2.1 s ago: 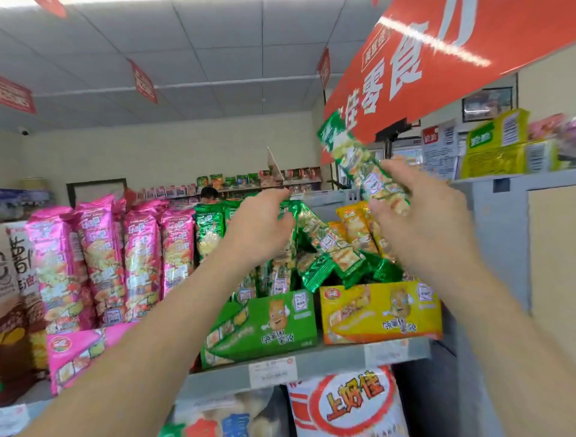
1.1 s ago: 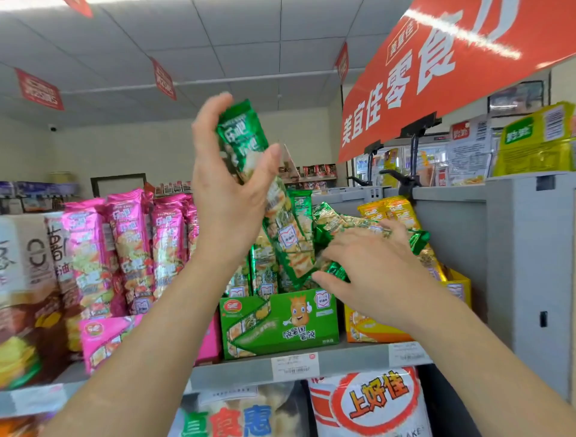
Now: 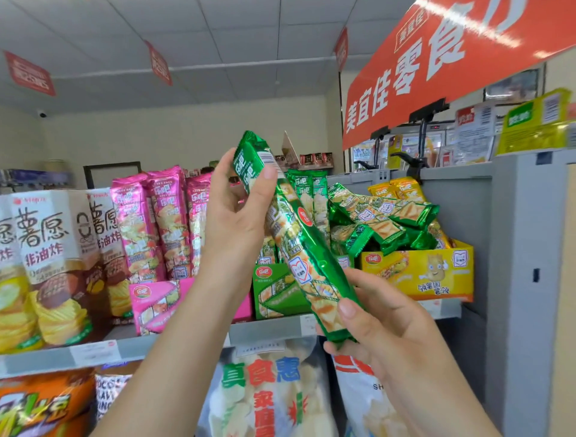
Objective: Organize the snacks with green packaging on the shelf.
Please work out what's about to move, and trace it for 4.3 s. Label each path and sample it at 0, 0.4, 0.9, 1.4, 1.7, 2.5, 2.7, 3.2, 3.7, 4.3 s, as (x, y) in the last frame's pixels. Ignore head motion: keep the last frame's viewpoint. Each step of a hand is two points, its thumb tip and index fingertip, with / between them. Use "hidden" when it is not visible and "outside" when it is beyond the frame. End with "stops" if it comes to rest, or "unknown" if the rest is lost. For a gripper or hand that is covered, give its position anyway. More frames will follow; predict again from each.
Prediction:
green snack pack: (297, 236) (321, 256) (342, 258) (332, 265) (337, 268) (332, 285) (325, 284) (323, 273) (366, 249) (372, 202)
left hand: (272, 167)/(248, 143) (310, 221)/(286, 188) (332, 232)/(329, 218) (319, 255)/(319, 232) (315, 252)/(320, 229) (303, 217)/(297, 173) (294, 198)/(295, 178) (292, 193)/(296, 179) (316, 160)/(335, 156) (309, 184)/(308, 179)
right hand: (330, 315)/(327, 272) (333, 335)/(332, 277) (346, 322)/(351, 268) (365, 329)/(368, 276) (349, 339)/(375, 285) (332, 301)/(322, 253) (318, 303)/(317, 256) (309, 302)/(309, 252) (353, 265)/(357, 224) (332, 236)/(344, 208)

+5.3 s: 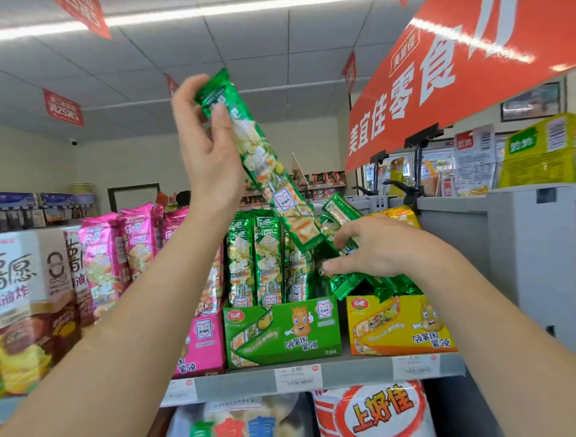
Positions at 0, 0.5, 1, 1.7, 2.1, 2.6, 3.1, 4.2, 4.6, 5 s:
green snack pack: (364, 241) (335, 241) (318, 271) (303, 355) (319, 362) (325, 396) (347, 392) (323, 377) (328, 395) outside
green snack pack: (262, 162) (266, 206) (255, 224) (239, 268) (247, 264) (293, 312) (311, 326) (274, 343) (262, 380) (274, 399)
left hand: (222, 115)/(213, 90) (223, 130)/(210, 111) (293, 223)/(270, 190) (266, 247)/(251, 210) (289, 343)/(254, 263) (316, 414)/(278, 311) outside/(282, 353) (295, 349)/(275, 313) (249, 281)/(295, 295) (233, 280)/(264, 250)
right hand: (318, 263)/(333, 244) (294, 226)/(282, 220) (266, 293)/(282, 262) (276, 373)/(261, 334) (307, 363)/(273, 343) (271, 379)/(310, 303) (313, 358)/(332, 300) outside/(283, 376) outside/(301, 386) outside/(276, 420)

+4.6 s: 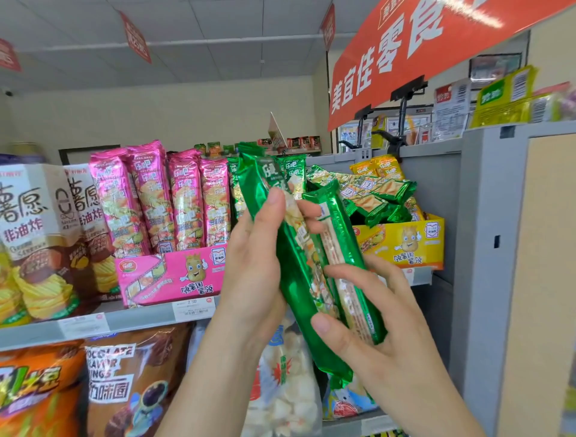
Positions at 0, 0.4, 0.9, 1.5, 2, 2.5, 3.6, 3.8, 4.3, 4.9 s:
green snack pack: (347, 270) (348, 297) (365, 269) (393, 230) (402, 186) (356, 162) (355, 174) (354, 183) (361, 173) (352, 177)
green snack pack: (295, 266) (308, 275) (322, 265) (382, 217) (373, 124) (319, 120) (314, 156) (306, 164) (294, 168) (290, 137)
left hand: (282, 191)/(315, 207) (274, 185)/(286, 172) (291, 175)/(273, 169) (349, 143)/(337, 135) (314, 151)/(310, 136) (301, 190)/(303, 162) (292, 141)/(310, 131) (322, 128)/(324, 90) (302, 131)/(301, 104) (280, 89)/(269, 53)
right hand: (316, 331)/(323, 272) (319, 342)/(307, 293) (335, 331)/(340, 289) (366, 247)/(358, 216) (362, 132)/(362, 123) (318, 113)/(322, 120) (308, 161)/(319, 152) (298, 165)/(317, 156) (325, 206)/(344, 179) (324, 180)/(318, 154)

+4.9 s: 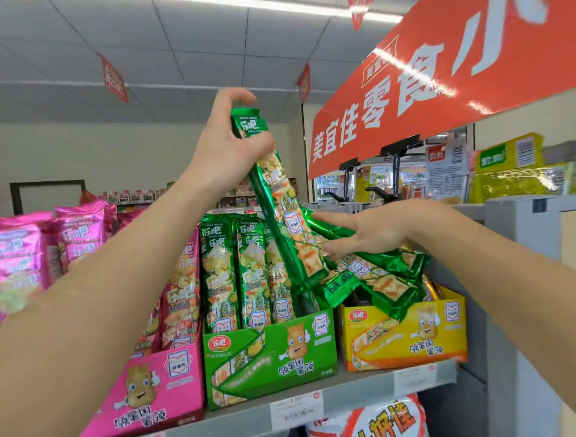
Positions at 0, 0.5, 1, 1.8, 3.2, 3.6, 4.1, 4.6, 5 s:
green snack pack: (281, 200) (301, 163) (373, 225) (388, 242) stops
green snack pack: (280, 275) (280, 275) (282, 279) (278, 225) (238, 277) (265, 285) (292, 298) (279, 314) (270, 325)
left hand: (268, 143)/(257, 103) (283, 124)/(253, 104) (289, 239)/(269, 229) (280, 176)/(271, 115) (294, 255)/(264, 217) (286, 253)/(270, 234) (300, 271)/(304, 252) (295, 257)/(298, 245) (295, 262)/(296, 259)
right hand: (320, 247)/(309, 213) (305, 216)/(307, 149) (370, 227)/(360, 219) (300, 263)/(296, 214) (307, 349)/(312, 295) (308, 411)/(295, 332) (333, 403)/(365, 316) (361, 398)/(350, 394) (367, 413)/(356, 370)

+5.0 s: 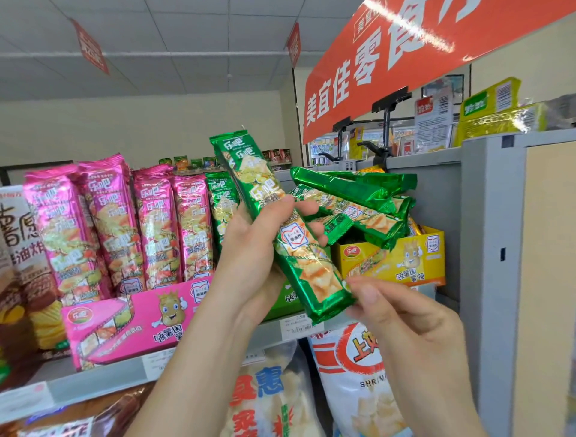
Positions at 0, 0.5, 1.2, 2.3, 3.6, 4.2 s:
green snack pack: (280, 227) (303, 231) (332, 264) (387, 145) (281, 151) (280, 174)
green snack pack: hidden hidden hidden (279, 238) (208, 136) (260, 179)
left hand: (295, 199)/(296, 199) (302, 187)/(320, 198) (313, 185)/(309, 172) (282, 212)/(272, 185) (194, 62)/(161, 17) (258, 115)/(245, 91)
right hand: (356, 293)/(348, 275) (374, 340)/(329, 295) (341, 316)/(333, 264) (391, 119)/(358, 132) (273, 141)/(292, 68) (275, 183)/(282, 151)

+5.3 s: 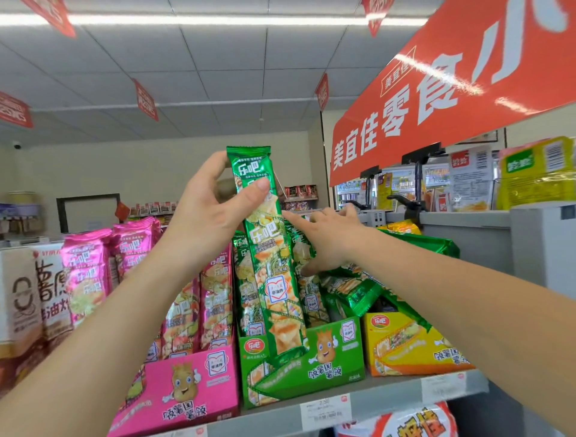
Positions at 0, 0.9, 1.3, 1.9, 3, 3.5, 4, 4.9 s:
green snack pack: (306, 275) (313, 292) (321, 313) stops
green snack pack: (268, 252) (326, 286) (379, 293) (354, 295) (339, 323) (319, 344) (353, 371) (363, 361)
left hand: (267, 181)/(267, 157) (268, 173)/(271, 171) (399, 323)/(338, 233) outside/(349, 319) (392, 430)/(339, 338) (339, 394)/(353, 352) (248, 373)/(231, 328) (259, 393)/(250, 386)
right hand: (296, 272)/(282, 205) (382, 374)/(334, 311) unknown

